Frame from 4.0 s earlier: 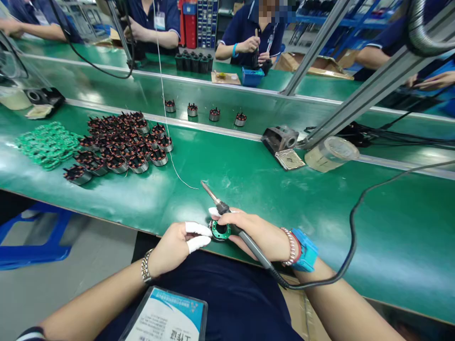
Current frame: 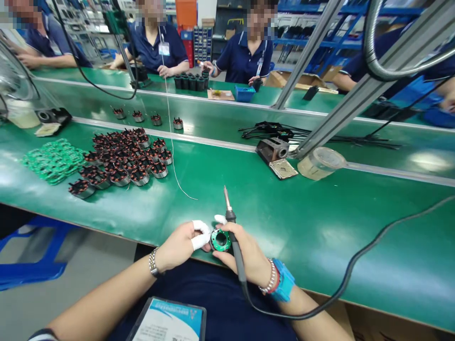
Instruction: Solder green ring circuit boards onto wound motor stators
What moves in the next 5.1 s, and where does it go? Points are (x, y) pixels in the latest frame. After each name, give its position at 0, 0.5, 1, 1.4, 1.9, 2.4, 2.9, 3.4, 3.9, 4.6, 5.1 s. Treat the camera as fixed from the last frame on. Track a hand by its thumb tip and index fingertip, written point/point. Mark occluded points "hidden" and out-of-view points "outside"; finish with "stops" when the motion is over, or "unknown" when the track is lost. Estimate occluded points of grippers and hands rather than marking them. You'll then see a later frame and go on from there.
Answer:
soldering iron: (235, 242) (235, 239) (234, 238) (234, 237) (248, 237) (248, 237) (246, 237) (244, 235) (245, 238) (241, 237) (242, 236)
motor stator with green ring board: (220, 240) (221, 239) (221, 238) (220, 237) (225, 236) (225, 235) (223, 231) (222, 231) (222, 232) (219, 237) (219, 236)
left hand: (213, 236)/(211, 239) (206, 237)/(209, 233) (209, 233)/(209, 240) (207, 249)/(214, 229) (212, 232)/(218, 229) (213, 236)/(216, 235) (211, 238)/(211, 219) (205, 228)/(214, 225) (209, 231)/(216, 227) (221, 247)/(221, 210) (223, 248)/(221, 212)
right hand: (216, 249)/(219, 227) (219, 250)/(220, 229) (217, 247)/(220, 228) (215, 247)/(220, 225) (229, 245)/(231, 223) (227, 245)/(230, 224) (227, 240)/(231, 220) (227, 238)/(227, 220) (226, 238)/(229, 221) (220, 246)/(226, 226) (218, 244)/(226, 224)

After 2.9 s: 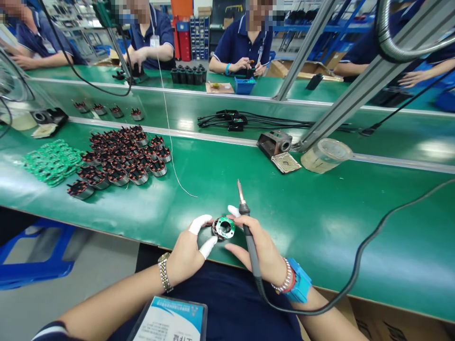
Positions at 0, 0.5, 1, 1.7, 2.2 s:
left hand: (213, 236)/(211, 217) (205, 226)/(215, 223) (210, 230)/(217, 225) (223, 244)/(222, 208) (224, 245)/(222, 209)
right hand: (229, 238)/(232, 217) (228, 235)/(228, 218) (227, 236)/(230, 218) (221, 244)/(226, 223) (220, 242)/(227, 222)

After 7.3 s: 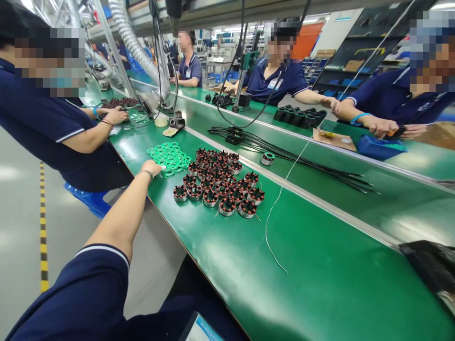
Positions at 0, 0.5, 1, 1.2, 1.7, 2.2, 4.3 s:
bunch of green ring board panels: hidden hidden (187, 134) (283, 204) (393, 334) outside (359, 337)

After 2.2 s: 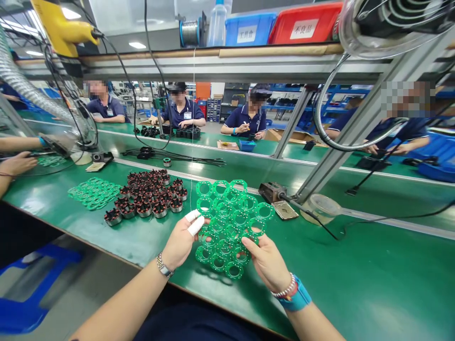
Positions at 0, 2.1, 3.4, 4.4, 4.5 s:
bunch of green ring board panels: (229, 227) (221, 233) (215, 222) (222, 242) (222, 242)
left hand: (205, 217)/(208, 213) (226, 234)/(228, 223) (226, 220)/(223, 216) (231, 248)/(227, 235) (231, 248)/(228, 233)
right hand: (241, 235)/(240, 228) (228, 230)/(222, 229) (219, 232)/(213, 226) (241, 245)/(238, 229) (241, 246)/(238, 226)

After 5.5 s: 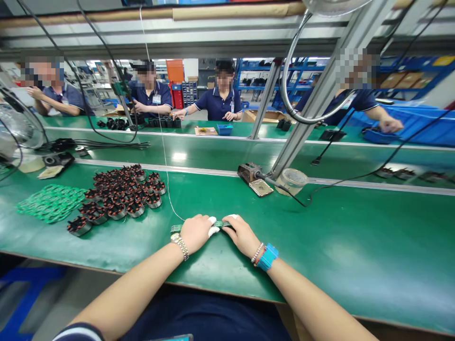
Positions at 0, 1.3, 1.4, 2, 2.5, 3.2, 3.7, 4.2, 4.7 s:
bunch of green ring board panels: (206, 227) (218, 204) (219, 203) (211, 202) (215, 202) (214, 201) (207, 195) (211, 197) (211, 199)
small stack of green ring boards: hidden hidden hidden hidden hidden (221, 201) (220, 183) stops
left hand: (216, 229)/(211, 224) (219, 203)/(215, 205) (219, 203)/(215, 205) (216, 201)/(214, 204) (214, 206)/(213, 200) (208, 199)/(208, 202) (208, 196)/(207, 197) (210, 202)/(209, 194) (209, 198)/(209, 198)
right hand: (224, 224)/(221, 222) (224, 202)/(221, 202) (223, 202)/(221, 202) (226, 176)/(226, 173) (217, 202)/(214, 200) (216, 201)/(216, 197) (215, 179)/(215, 175) (210, 197)/(210, 194) (211, 199)/(212, 196)

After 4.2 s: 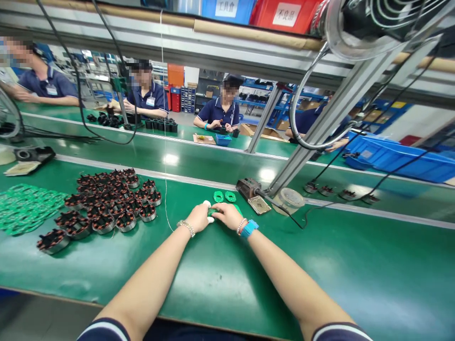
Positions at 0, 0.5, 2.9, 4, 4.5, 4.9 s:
bunch of green ring board panels: (27, 207) (27, 207) (38, 177) (202, 220) (199, 222) (201, 238)
left hand: (210, 218)/(209, 208) (210, 213)/(209, 213) (11, 208)/outside (158, 242)/(162, 234) (161, 241)/(167, 230) (182, 255)/(179, 242)
right hand: (210, 212)/(210, 209) (212, 215)/(212, 211) (214, 236)/(214, 220) (223, 224)/(223, 219) (214, 230)/(219, 217) (211, 243)/(222, 225)

